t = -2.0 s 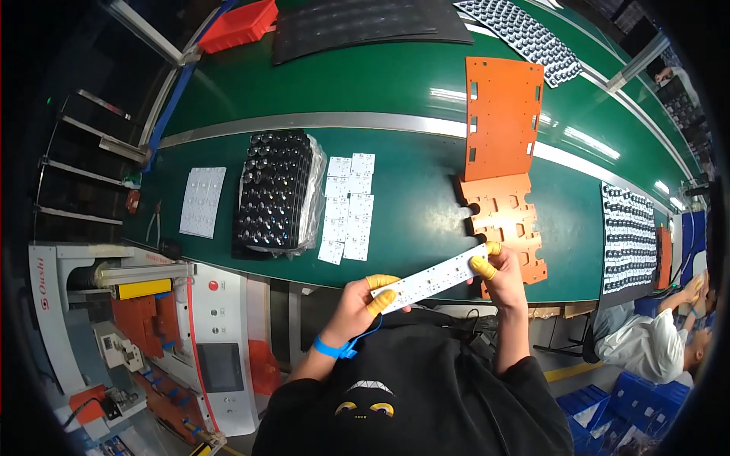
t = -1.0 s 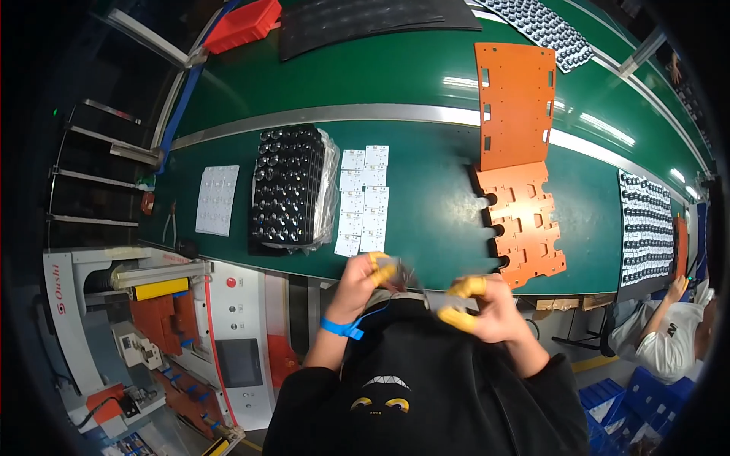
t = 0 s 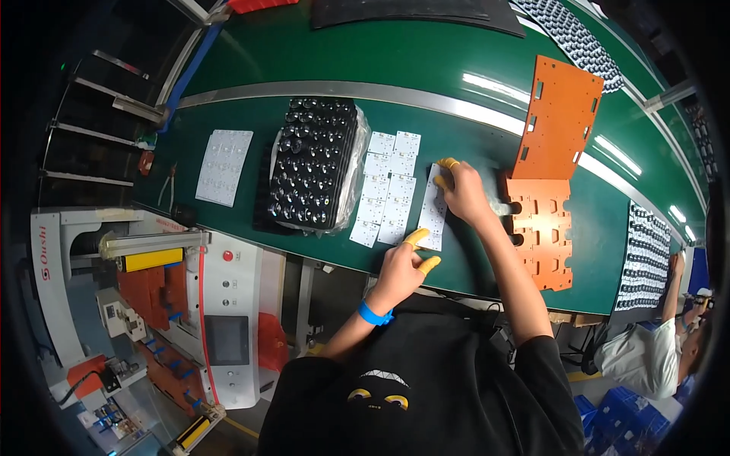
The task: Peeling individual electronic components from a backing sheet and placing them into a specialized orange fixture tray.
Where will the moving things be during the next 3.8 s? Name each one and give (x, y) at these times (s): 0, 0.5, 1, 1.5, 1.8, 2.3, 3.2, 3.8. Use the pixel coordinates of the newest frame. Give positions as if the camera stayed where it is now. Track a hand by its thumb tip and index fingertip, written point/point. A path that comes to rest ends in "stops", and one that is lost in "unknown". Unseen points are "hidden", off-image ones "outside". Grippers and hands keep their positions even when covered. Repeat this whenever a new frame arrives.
small white circuit board: (429, 239) (434, 241) (427, 241) (420, 233) (415, 233) (416, 235) (416, 238) (414, 243)
small white circuit board: (438, 174) (444, 159) (444, 159) (440, 161) (430, 163) (423, 169) stops
left hand: (426, 257)/(423, 231) (422, 257)/(417, 255) (435, 277)/(430, 251) (440, 274)/(433, 243) (446, 269)/(438, 238) (449, 261)/(439, 231) (381, 257)/(369, 235) (395, 231)/(390, 205)
right hand: (441, 178)/(441, 165) (445, 189)/(448, 174) (438, 197)/(436, 182) (444, 176)/(444, 162) (442, 169)/(440, 160) (441, 177)/(436, 168) (428, 253)/(428, 237) (424, 255)/(425, 235)

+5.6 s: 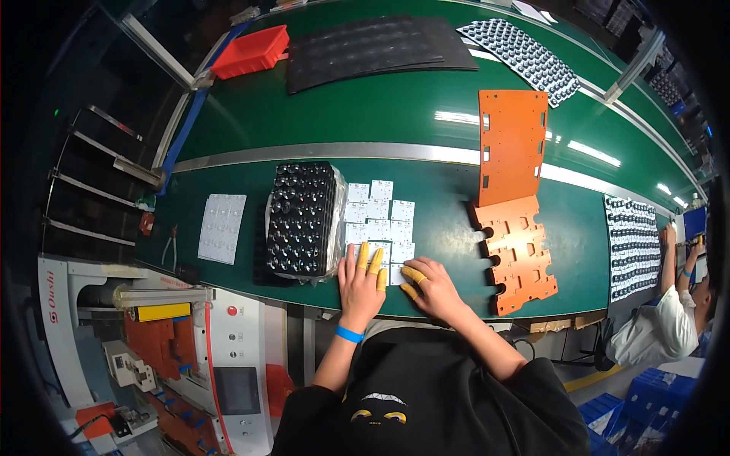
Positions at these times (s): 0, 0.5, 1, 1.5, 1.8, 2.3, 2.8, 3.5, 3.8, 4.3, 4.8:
small white circuit board: (398, 275) (399, 274) (407, 281) (403, 308) (396, 309) (372, 294) (433, 289) (454, 293) (445, 290) (458, 287) (451, 225)
orange hinged fixture tray: (508, 202) (508, 202) (497, 202) (480, 200) stops
round black component: hidden hidden hidden hidden (293, 199) (382, 264) (440, 300) (453, 300) (446, 300) (456, 289) hidden
left hand: (381, 272)/(377, 253) (379, 274)/(371, 254) (417, 309)/(414, 291) (401, 325)/(407, 314) (390, 324)/(389, 312) (375, 311)/(370, 299) (423, 305)/(423, 289) (448, 309)/(447, 291) (443, 302)/(439, 280) (453, 294)/(448, 277) (444, 227)/(438, 230)
right hand: (408, 286)/(406, 269) (512, 247)/(521, 236) (514, 277)/(528, 268) (377, 240)/(370, 219) (305, 214)/(296, 199) (385, 273)/(379, 257) (439, 315)/(445, 296) (457, 307)/(464, 297) (458, 306)/(466, 285) (474, 287)/(465, 293) (483, 270)/(477, 274)

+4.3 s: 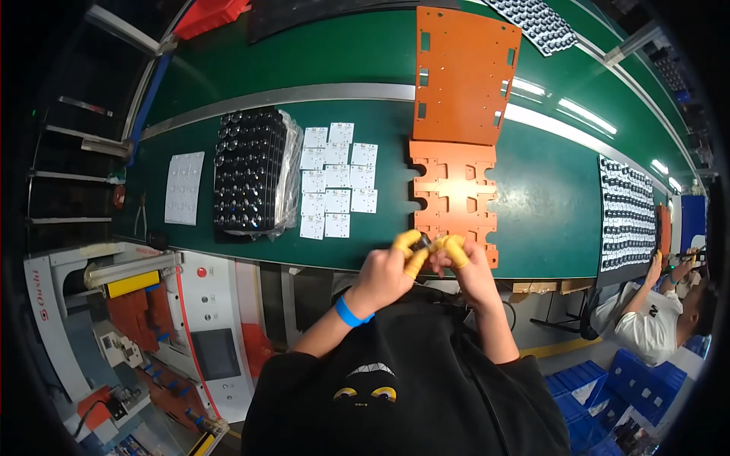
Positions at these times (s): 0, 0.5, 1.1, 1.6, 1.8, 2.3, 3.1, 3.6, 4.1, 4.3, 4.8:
small white circuit board: (424, 242) (421, 171) (428, 168) (415, 167) stops
small white circuit board: (364, 201) (364, 201) (364, 201) (364, 201) (363, 201) (380, 229) (330, 270) (339, 237) (398, 246) (408, 246) (416, 248)
round black component: hidden hidden hidden hidden hidden hidden (249, 137) (362, 228) (410, 257) (416, 258) (419, 258)
left hand: (420, 249)/(413, 230) (413, 173)/(407, 177) (422, 171)/(418, 178) (403, 205)/(393, 193) (382, 239)/(370, 217) (395, 258)/(385, 234) (341, 281)/(334, 272) (344, 245)/(339, 227) (393, 256)/(393, 236) (399, 259)/(398, 238) (405, 261)/(406, 243)
right hand: (444, 242)/(433, 248) (456, 222)/(450, 226) (452, 224)/(450, 223) (489, 207)/(499, 197) (479, 211)/(491, 201) (453, 207)/(473, 180) (252, 149)/(253, 132) (364, 229)/(359, 210) (408, 269)/(415, 253) (414, 268)/(423, 257) (421, 265)/(427, 258)

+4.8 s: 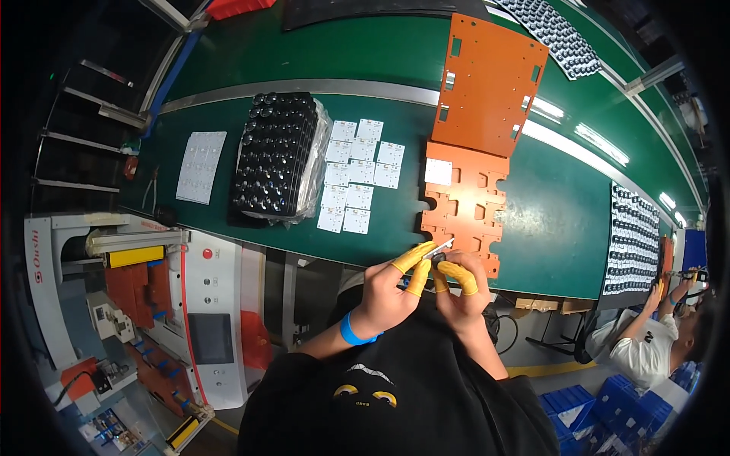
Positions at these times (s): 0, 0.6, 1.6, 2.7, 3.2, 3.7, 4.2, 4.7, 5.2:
small white circuit board: (439, 249) (427, 252) (434, 203) stops
small white circuit board: (387, 176) (387, 176) (387, 176) (391, 254) (349, 265) (339, 223) (418, 239) (431, 244) (435, 243)
round black component: hidden hidden hidden hidden (279, 109) (385, 222) (424, 253) (434, 254) (437, 253)
left hand: (425, 261)/(428, 243) (423, 268)/(420, 249) (425, 203)/(416, 206) (396, 274)/(399, 256) (352, 273)/(355, 263) (349, 238)/(345, 216) (406, 253)/(416, 229) (417, 261)/(424, 235) (428, 274)/(428, 238)
right hand: (438, 267)/(446, 260) (435, 268)/(436, 259) (477, 235)/(470, 235) (367, 186)/(363, 174) (280, 120)/(281, 105) (384, 231)/(385, 211) (421, 265)/(432, 252) (431, 266)/(443, 250) (436, 264)/(447, 250)

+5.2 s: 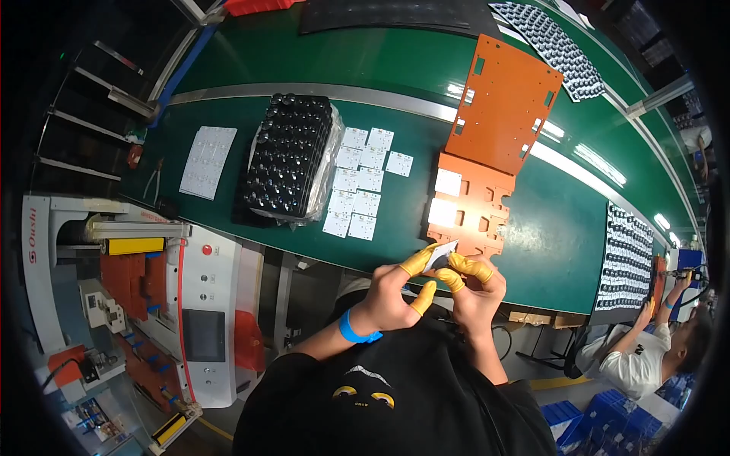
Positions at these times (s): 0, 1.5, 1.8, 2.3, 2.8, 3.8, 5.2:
small white circuit board: (441, 252) (429, 247) (431, 247) (424, 239) (427, 237) (426, 235) hidden
small white circuit board: (399, 164) (399, 164) (399, 164) (399, 164) (399, 164) (399, 164) (354, 241)
left hand: (432, 282)/(434, 247) (424, 248)/(414, 251) (426, 249)/(414, 253) (419, 237)/(411, 228) (420, 235)/(421, 234) (413, 245)/(423, 234) (355, 253)/(355, 240)
right hand: (440, 272)/(451, 259) (482, 256)/(473, 269) (490, 252)/(499, 241) (479, 245)/(491, 233) (460, 242)/(469, 227) (438, 253)/(431, 240) (307, 101)/(308, 84)

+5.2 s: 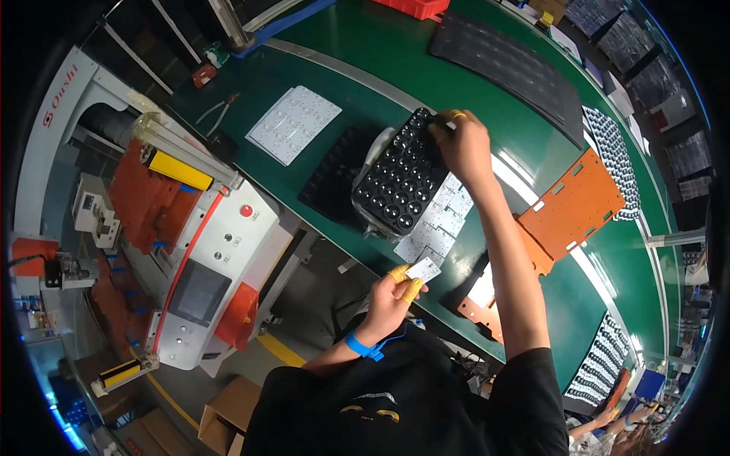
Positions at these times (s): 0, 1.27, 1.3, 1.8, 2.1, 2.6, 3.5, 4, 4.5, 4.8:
small white circuit board: (423, 271) (494, 307) (495, 307) (502, 311) (500, 314) (489, 353) (529, 271) stops
small white circuit board: (432, 256) (432, 256) (432, 256) (432, 256) (432, 256) (432, 256) (434, 259) (422, 292) (420, 299) (426, 299)
round black component: (435, 122) (493, 313) (492, 314) (498, 320) (497, 322) hidden hidden hidden hidden hidden
left hand: (418, 283)/(421, 270) (489, 317)/(496, 297) (490, 319)/(497, 299) (491, 319)/(501, 303) (491, 333)/(499, 307) (476, 348)/(491, 344) (427, 293)/(436, 274) (409, 313)/(418, 296) (402, 311)/(415, 306) (411, 307)/(423, 304)
right hand: (438, 128)/(445, 112) (487, 320)/(501, 316) (488, 321)/(502, 317) (492, 324)/(507, 322) (494, 328)/(508, 324) (490, 344)/(477, 342) (536, 276)/(531, 280) (532, 273)/(527, 275) stops

